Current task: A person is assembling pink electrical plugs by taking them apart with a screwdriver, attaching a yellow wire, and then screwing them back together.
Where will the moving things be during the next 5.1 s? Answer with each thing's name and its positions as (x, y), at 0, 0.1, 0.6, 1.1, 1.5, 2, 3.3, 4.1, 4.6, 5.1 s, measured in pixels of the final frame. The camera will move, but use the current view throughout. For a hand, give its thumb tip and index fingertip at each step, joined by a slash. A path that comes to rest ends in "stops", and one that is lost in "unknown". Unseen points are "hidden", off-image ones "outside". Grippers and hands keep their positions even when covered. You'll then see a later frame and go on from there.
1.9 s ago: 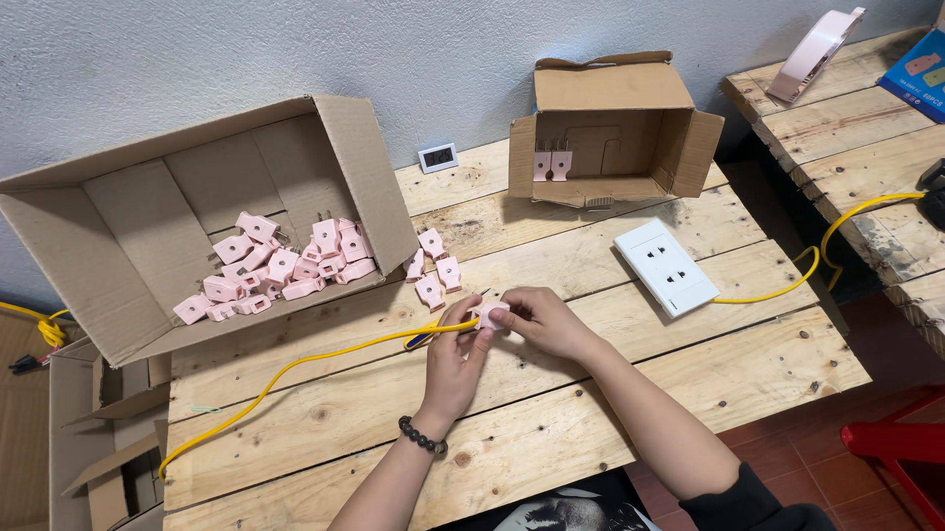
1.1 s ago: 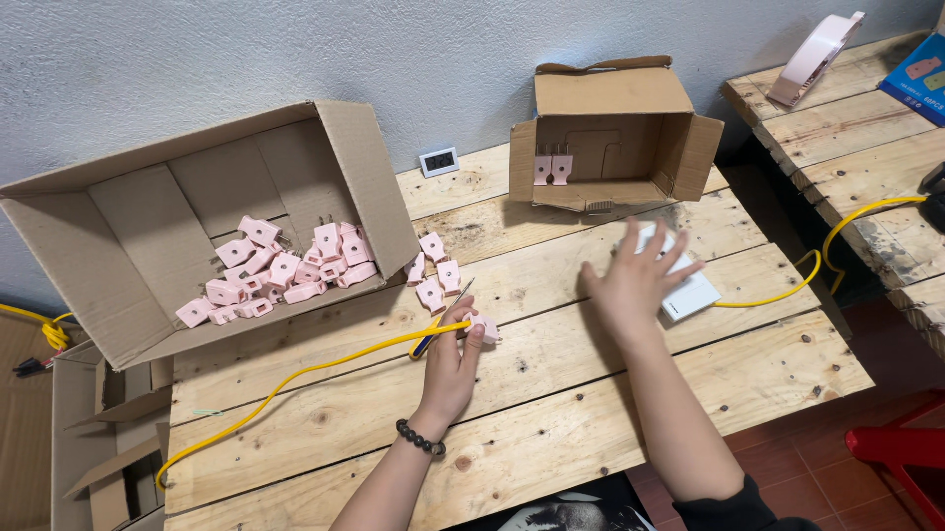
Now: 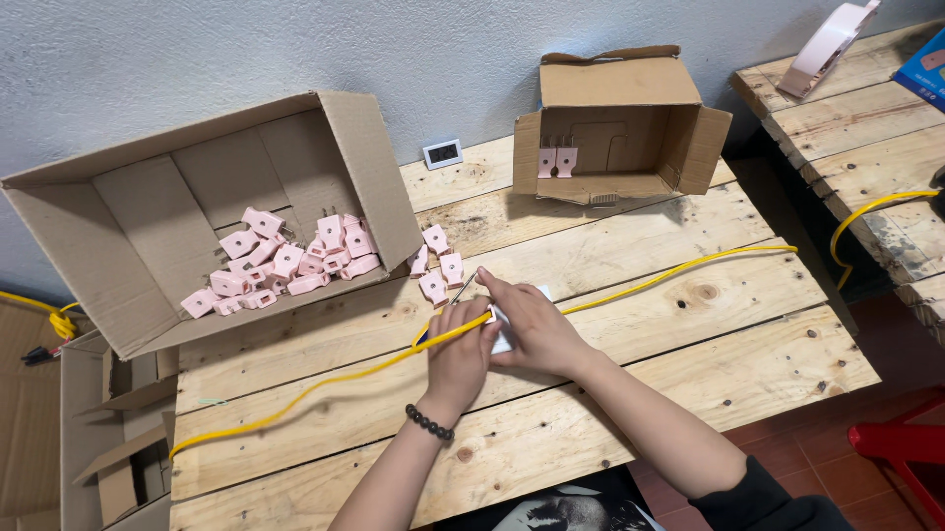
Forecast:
left hand: (499, 323)/(489, 301) (498, 324)/(488, 302) (510, 345)/(498, 301) (509, 344)/(481, 282) (511, 343)/(485, 288) (508, 343)/(483, 286) (510, 342)/(481, 286) (509, 342)/(482, 288) (507, 342)/(467, 275) (507, 342)/(471, 277)
right hand: (488, 360)/(483, 272) (487, 361)/(481, 270) (506, 363)/(489, 272) (513, 353)/(502, 268) (513, 350)/(498, 285) (511, 351)/(496, 286) (509, 351)/(496, 287) (510, 351)/(497, 288) (510, 353)/(496, 272) (510, 352)/(495, 281)

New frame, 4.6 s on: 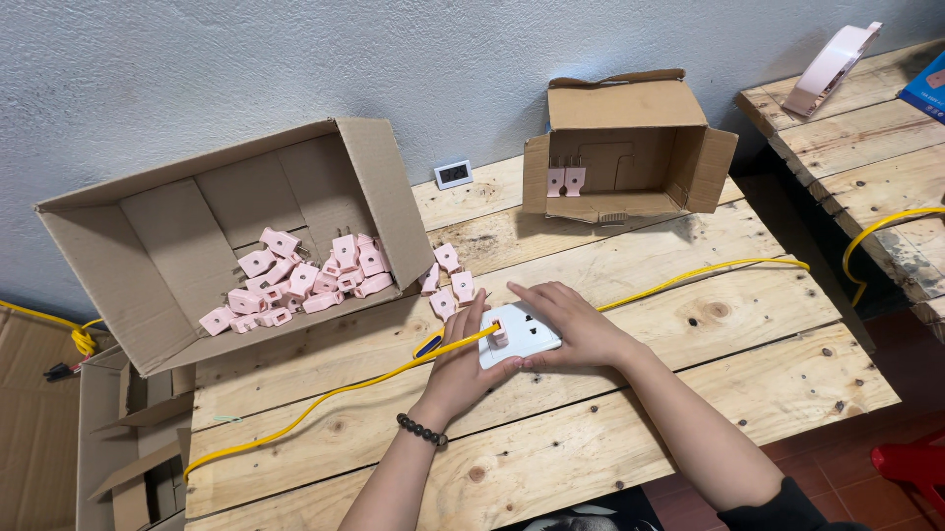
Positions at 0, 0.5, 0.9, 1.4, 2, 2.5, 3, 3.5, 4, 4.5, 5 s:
left hand: (520, 358)/(480, 291) (521, 359)/(484, 294) (521, 358)/(480, 291) (521, 360)/(478, 292) (521, 360)/(477, 292) (517, 359)/(493, 300) (519, 360)/(471, 287) (519, 358)/(485, 293) (517, 358)/(498, 306) (517, 359)/(493, 301) (517, 358)/(500, 307)
right hand: (523, 370)/(509, 289) (523, 369)/(508, 298) (523, 369)/(512, 288) (523, 370)/(510, 291) (523, 366)/(513, 283) (522, 366)/(520, 271) (522, 365)/(512, 279) (521, 365)/(505, 304) stops

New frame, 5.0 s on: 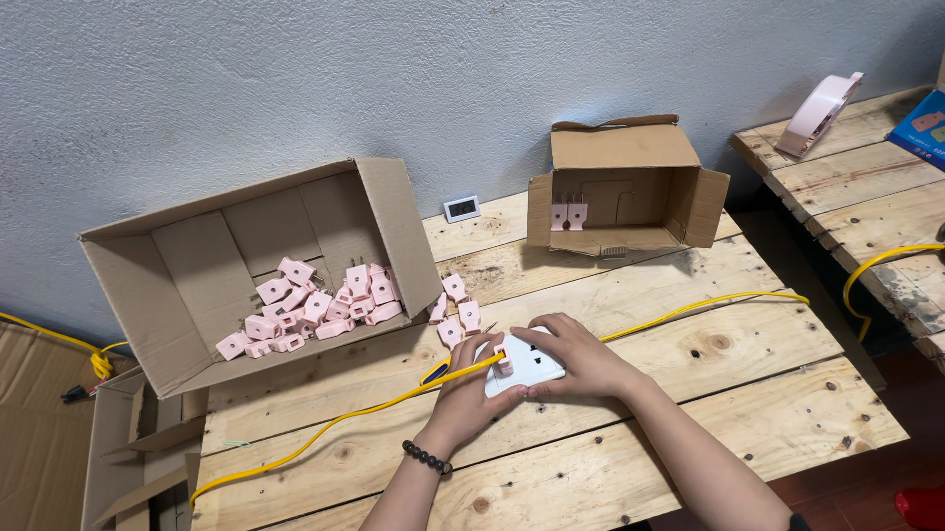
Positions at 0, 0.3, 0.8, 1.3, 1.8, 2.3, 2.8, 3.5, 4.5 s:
left hand: (522, 388)/(506, 336) (524, 388)/(490, 321) (522, 388)/(504, 334) (523, 388)/(485, 318) (523, 388)/(498, 329) (522, 388)/(505, 335) (523, 388)/(485, 318) (523, 388)/(505, 335) (525, 388)/(490, 320)
right hand: (527, 395)/(511, 332) (526, 396)/(522, 304) (527, 396)/(512, 331) (527, 394)/(517, 310) (527, 395)/(512, 332) (528, 395)/(512, 332) (527, 397)/(515, 314) (527, 395)/(513, 333) (526, 396)/(513, 319)

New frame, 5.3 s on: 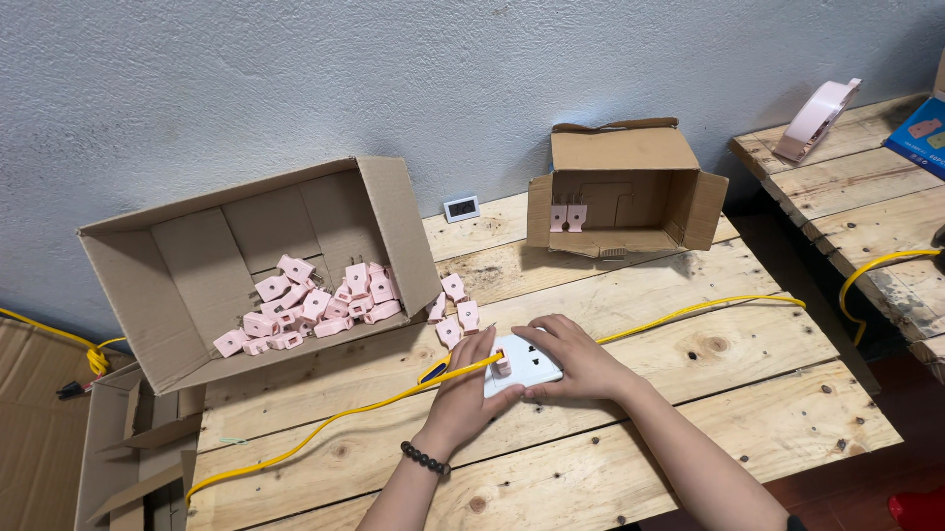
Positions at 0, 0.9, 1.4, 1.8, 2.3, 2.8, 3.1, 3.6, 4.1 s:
pink electrical plug: (501, 363) (517, 363) (518, 366) (523, 357) stops
left hand: (519, 388)/(495, 330) (525, 372)/(517, 348) (520, 392)/(510, 348) (515, 396)/(498, 337) (514, 393)/(490, 333) (513, 392)/(496, 340) (515, 393)/(485, 326) (512, 391)/(498, 341) (513, 392)/(493, 333)
right hand: (524, 396)/(512, 332) (516, 405)/(502, 352) (513, 405)/(503, 341) (521, 401)/(512, 335) (521, 397)/(507, 335) (522, 398)/(506, 332) (522, 398)/(515, 310) (520, 397)/(506, 338) (521, 398)/(506, 329)

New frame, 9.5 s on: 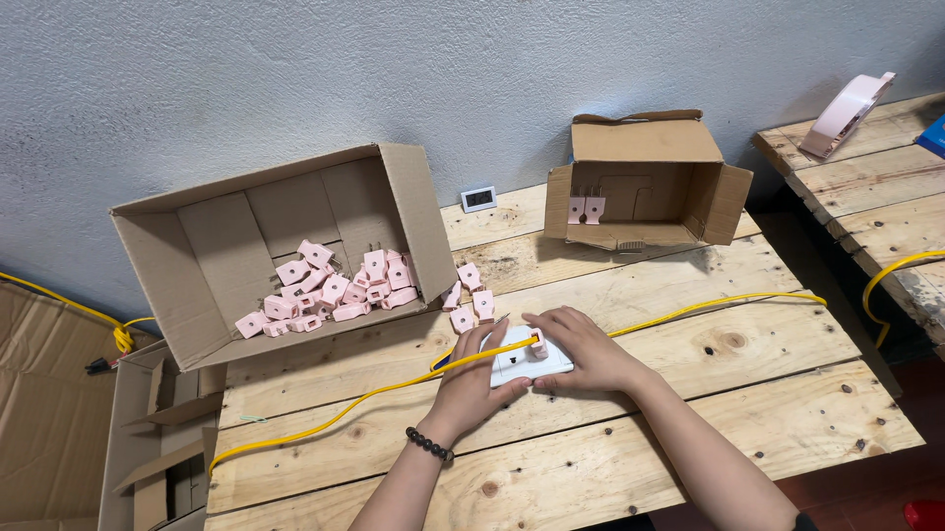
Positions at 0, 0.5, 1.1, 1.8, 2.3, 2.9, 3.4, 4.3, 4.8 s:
left hand: (529, 379)/(505, 321) (531, 379)/(508, 329) (531, 378)/(508, 324) (529, 376)/(499, 316) (530, 377)/(502, 315) (529, 378)/(497, 314) (530, 377)/(505, 323) (494, 342)/(466, 309) (507, 351)/(485, 311)

